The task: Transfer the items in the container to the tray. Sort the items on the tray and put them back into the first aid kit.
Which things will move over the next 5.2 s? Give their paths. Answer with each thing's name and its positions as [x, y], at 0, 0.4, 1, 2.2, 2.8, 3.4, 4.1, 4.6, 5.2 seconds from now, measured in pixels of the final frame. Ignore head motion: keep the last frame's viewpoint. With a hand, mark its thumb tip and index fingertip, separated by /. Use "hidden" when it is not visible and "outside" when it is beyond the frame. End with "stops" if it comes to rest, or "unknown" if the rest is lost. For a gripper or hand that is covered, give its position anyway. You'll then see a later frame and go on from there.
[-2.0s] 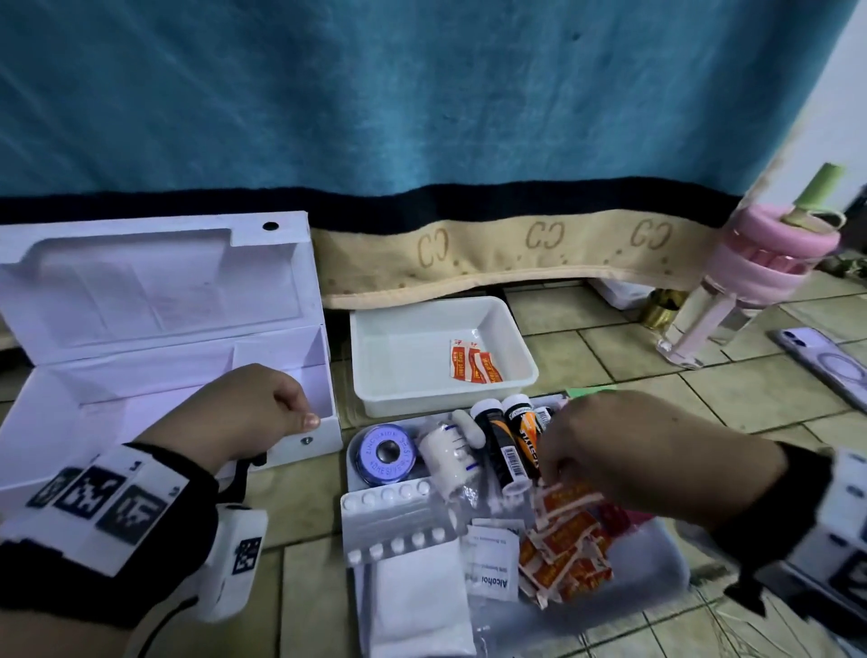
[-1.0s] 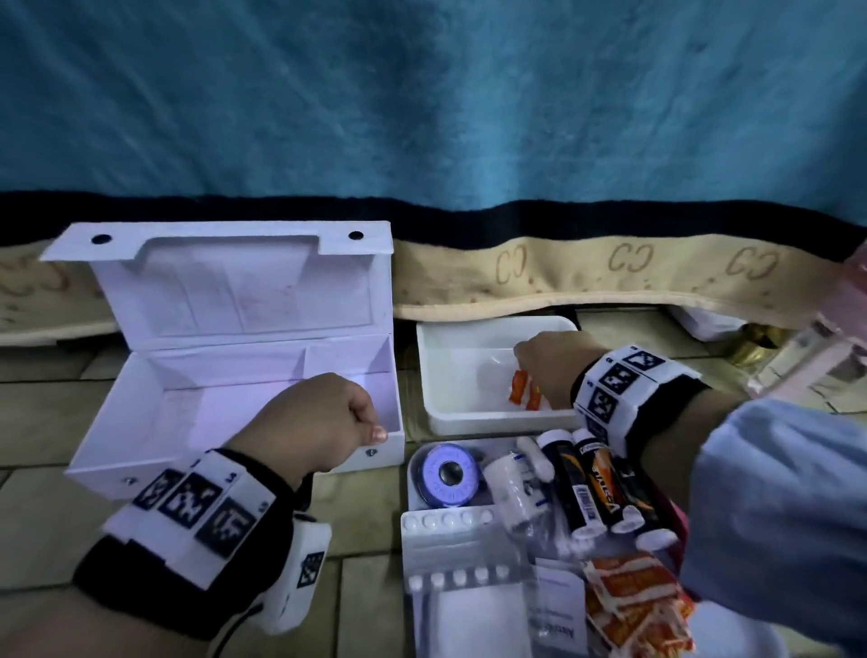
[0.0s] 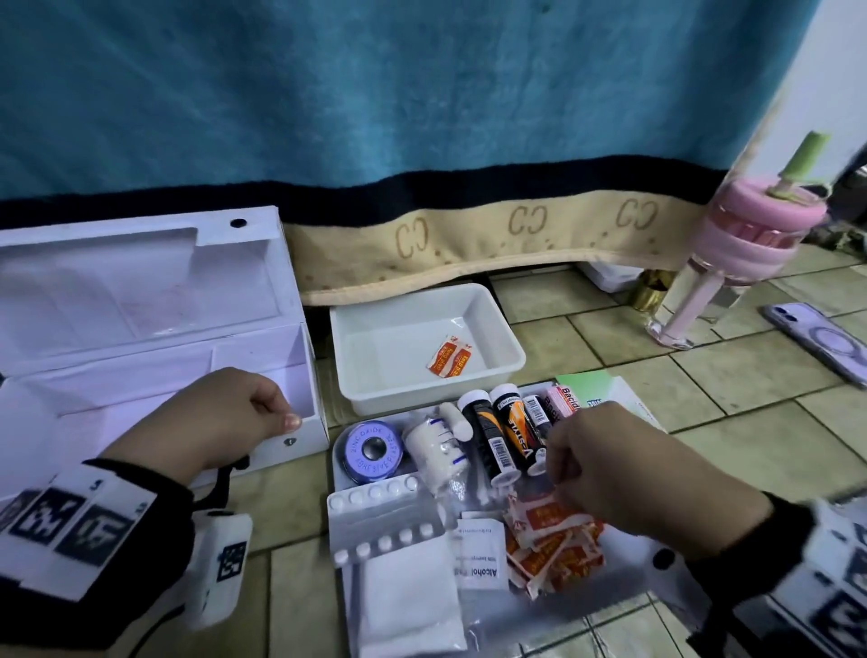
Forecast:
pair of orange adhesive bandages: [450, 358] [450, 358] [439, 370] [553, 504] stops
black and orange tablet tube: [489, 438] [489, 438] [489, 438] [489, 438] [489, 438] [489, 438] [502, 446] [497, 431] [448, 397]
black and orange tablet tube: [520, 429] [520, 429] [520, 429] [520, 429] [520, 429] [520, 429] [531, 435] [533, 435] [543, 368]
left hand: [304, 420]/[288, 430] [307, 420]/[290, 431] [308, 416]/[290, 427] [305, 420]/[290, 429] [306, 420]/[290, 428] [478, 395]/[480, 385] [517, 470]/[496, 396] [523, 463]/[492, 378] [488, 435]/[454, 331]
right hand: [549, 479]/[547, 487] [484, 354]/[495, 361] [441, 356]/[438, 367] [435, 405]/[421, 387] [432, 388]/[371, 376] [578, 419]/[558, 392] [535, 471]/[492, 401] [529, 473]/[497, 405] [530, 420]/[501, 336]

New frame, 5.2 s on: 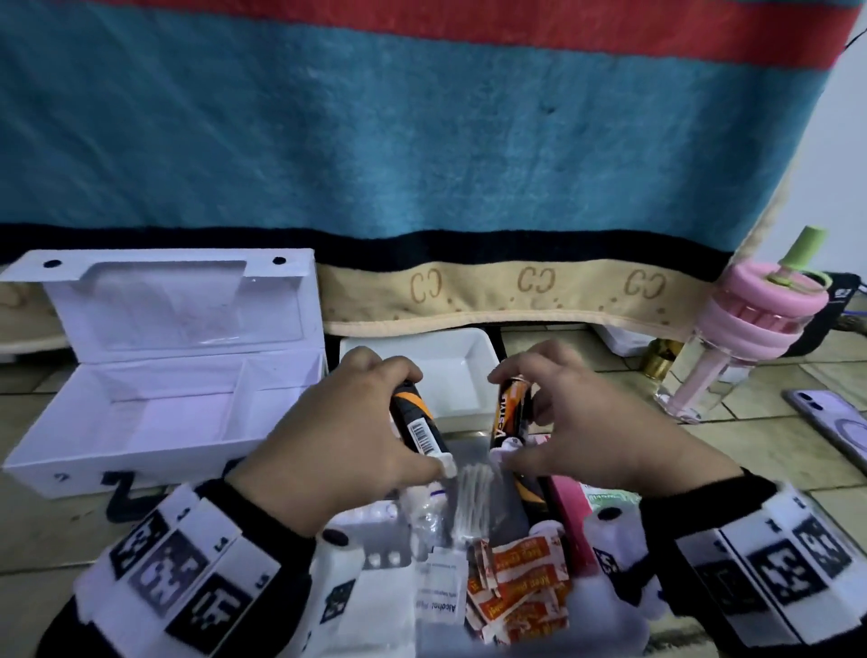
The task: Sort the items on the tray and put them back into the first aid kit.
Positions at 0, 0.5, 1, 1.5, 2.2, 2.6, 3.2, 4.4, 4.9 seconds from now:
black and orange tablet tube: [420, 427] [24, 413] [72, 425] [74, 451] [76, 451] [70, 450] [38, 441] stops
black and orange tablet tube: [511, 414] [192, 398] [125, 372] [145, 399] [131, 433] [137, 439] [130, 437] stops
black and orange tablet tube: [532, 502] [532, 502] [532, 502] [532, 502] [532, 502] [532, 502] [532, 502] [532, 502] [519, 456]
left hand: [450, 467]/[437, 371] [92, 444]/[61, 371] [95, 420]/[123, 421] [72, 492]/[79, 478] [22, 568]/[85, 475] [77, 473]/[113, 435] [81, 454]/[119, 412] [476, 469]/[479, 436] [474, 456]/[468, 436]
right hand: [496, 462]/[481, 381] [172, 458]/[188, 374] [84, 383]/[151, 355] [95, 401]/[168, 377] [141, 428]/[135, 407] [151, 437]/[140, 414] [116, 407]/[134, 383] [564, 507]/[565, 504] [517, 479]/[504, 460]

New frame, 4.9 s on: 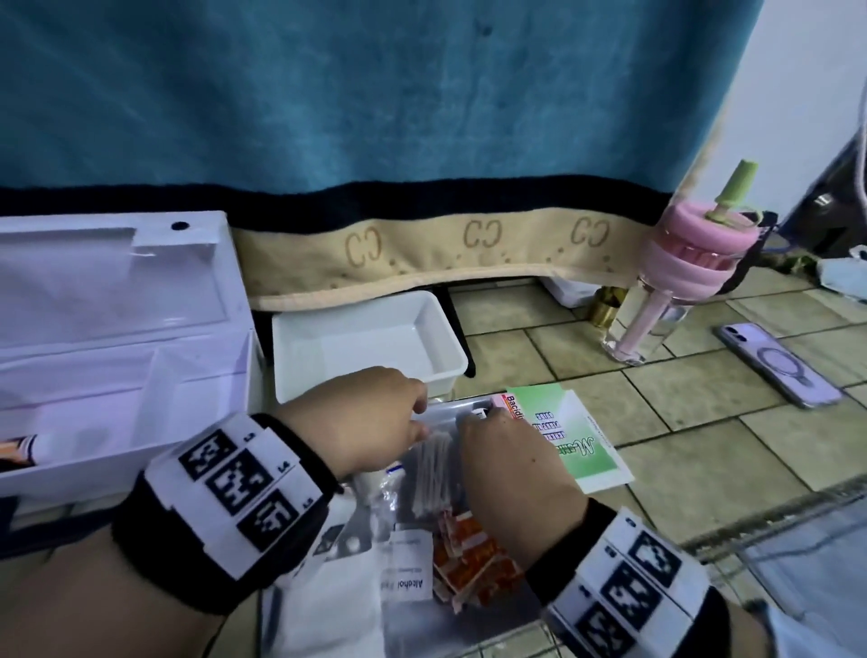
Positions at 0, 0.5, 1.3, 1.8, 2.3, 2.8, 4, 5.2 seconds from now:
black and orange tablet tube: [477, 418] [456, 428] [203, 351] [11, 439] outside [12, 457] [16, 420] [16, 420]
pink Bacidin box: [509, 407] [509, 407] hidden hidden hidden hidden hidden [519, 458]
left hand: [431, 425]/[424, 404] [409, 416]/[405, 402] [21, 363]/[51, 345] outside outside/[45, 399] outside/[42, 422] outside/[38, 378] [425, 447]/[420, 438]
right hand: [477, 442]/[462, 424] [476, 439]/[463, 411] [150, 380]/[152, 361] outside outside outside outside [517, 452]/[534, 435]

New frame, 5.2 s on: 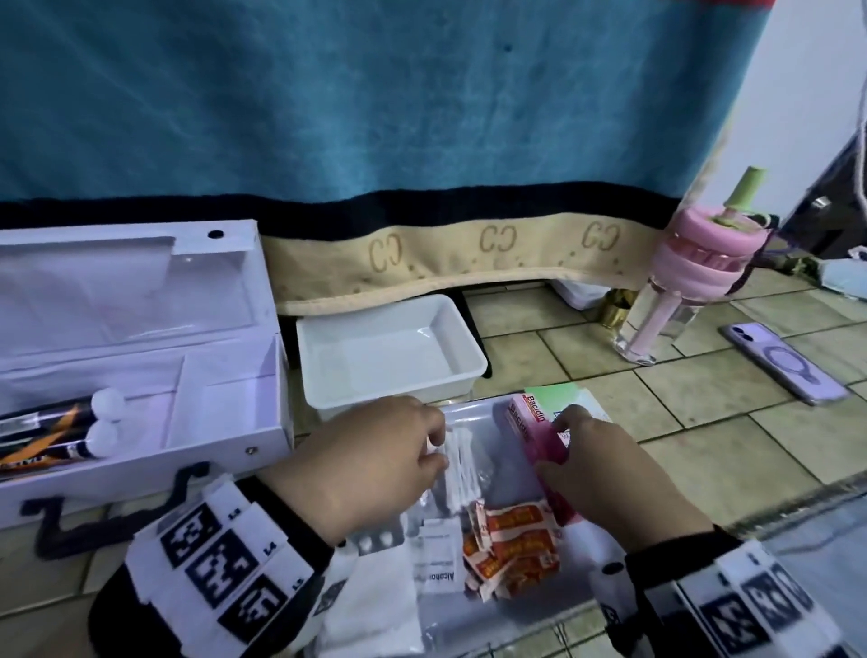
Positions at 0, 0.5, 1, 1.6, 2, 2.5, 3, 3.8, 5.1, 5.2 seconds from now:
black and orange tablet tube: [61, 417] [61, 417] [61, 417] [83, 422] [76, 414] [57, 455] [44, 451] [31, 464] [27, 460] [23, 459]
pink Bacidin box: [545, 454] [503, 394] [139, 342] [100, 361] [124, 345] [77, 391] [46, 397] [77, 425] [56, 422] [56, 420]
left hand: [457, 444]/[450, 436] [361, 413]/[362, 417] [10, 390]/[32, 378] [51, 398]/[60, 402] [16, 407]/[55, 392] outside/[39, 418] outside/[21, 417] [5, 458]/[22, 428] [23, 482]/[30, 422] [20, 482]/[29, 418]
right hand: [541, 449]/[555, 434] [492, 392]/[493, 387] [125, 346]/[109, 333] [99, 363]/[90, 337] [121, 348]/[117, 325] [97, 373]/[85, 363] [75, 379]/[55, 373] [89, 405]/[83, 407] [65, 416]/[36, 412] [87, 423]/[37, 414]

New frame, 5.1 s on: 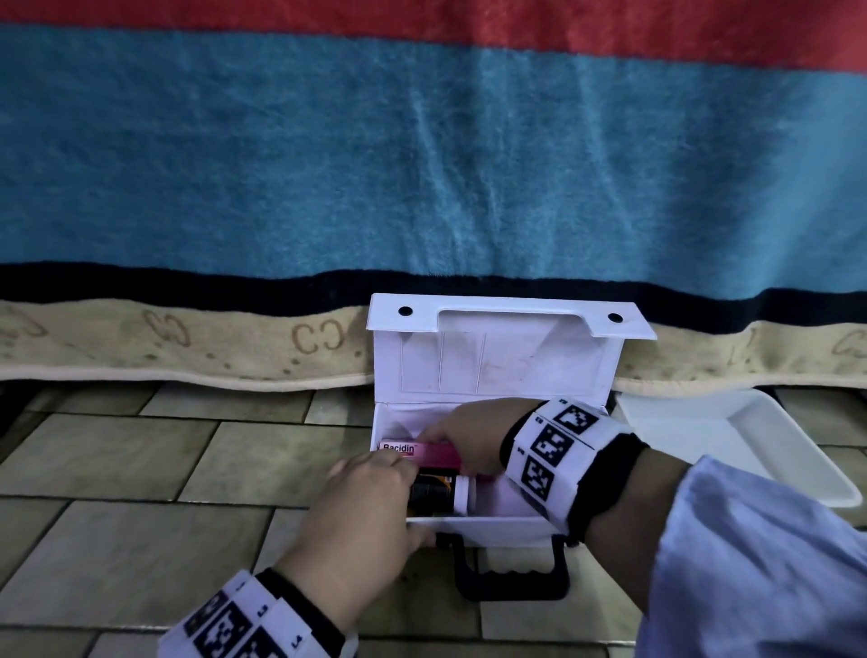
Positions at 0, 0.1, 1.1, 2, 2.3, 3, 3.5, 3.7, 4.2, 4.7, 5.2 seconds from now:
pink Bacidin box: [427, 454] [429, 454] [454, 461] stops
blister pack of round pills: hidden hidden outside [789, 561] [767, 554] [747, 552] [754, 551] [722, 496] [511, 375] [431, 402] [419, 411]
blister pack of oblong pills: hidden hidden hidden [759, 655] [718, 637] [717, 633] [750, 647] [769, 606] [627, 443] [489, 414] [447, 412]
left hand: [444, 516]/[431, 456] [444, 516]/[432, 453] [701, 549]/[679, 505] [738, 546]/[717, 549] [718, 538]/[700, 540] [702, 542]/[681, 546] [703, 532]/[691, 542] [680, 510]/[668, 522] [537, 467]/[481, 428] [375, 397]/[400, 400] [398, 397]/[423, 407]
right hand: [459, 458]/[418, 443] [477, 469]/[420, 446] [838, 584]/[787, 483] outside/[761, 606] [716, 607]/[718, 604] [715, 613]/[710, 575] [749, 612]/[724, 581] [767, 587]/[753, 570] [624, 432]/[634, 429] [503, 397]/[499, 396] [470, 384]/[465, 385]

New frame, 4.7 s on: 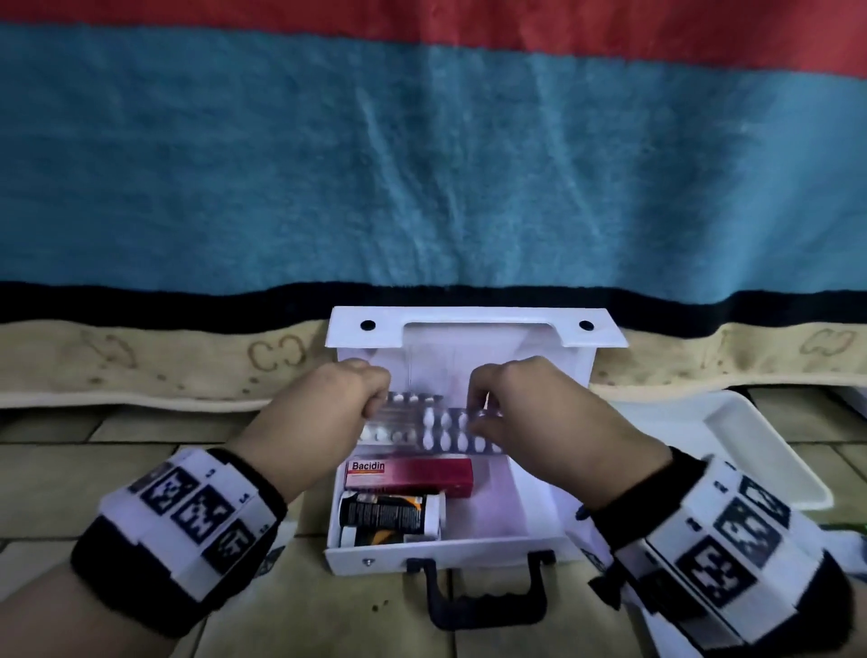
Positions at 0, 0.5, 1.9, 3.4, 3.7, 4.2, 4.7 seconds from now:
blister pack of round pills: [397, 421] [387, 429] [382, 435] [397, 427] stops
blister pack of oblong pills: [458, 431] [416, 429] [392, 445] [400, 444] stops
left hand: [339, 416]/[363, 419] [365, 414]/[392, 424] [345, 439]/[390, 432] [381, 434]/[391, 427] [485, 446]/[486, 448] [694, 585]/[676, 545] [692, 581]/[703, 539]
right hand: [472, 412]/[468, 411] [439, 398]/[434, 399] [429, 450]/[407, 455] [464, 422]/[434, 423] [573, 409]/[539, 386] outside/[860, 616] [810, 587]/[776, 565]

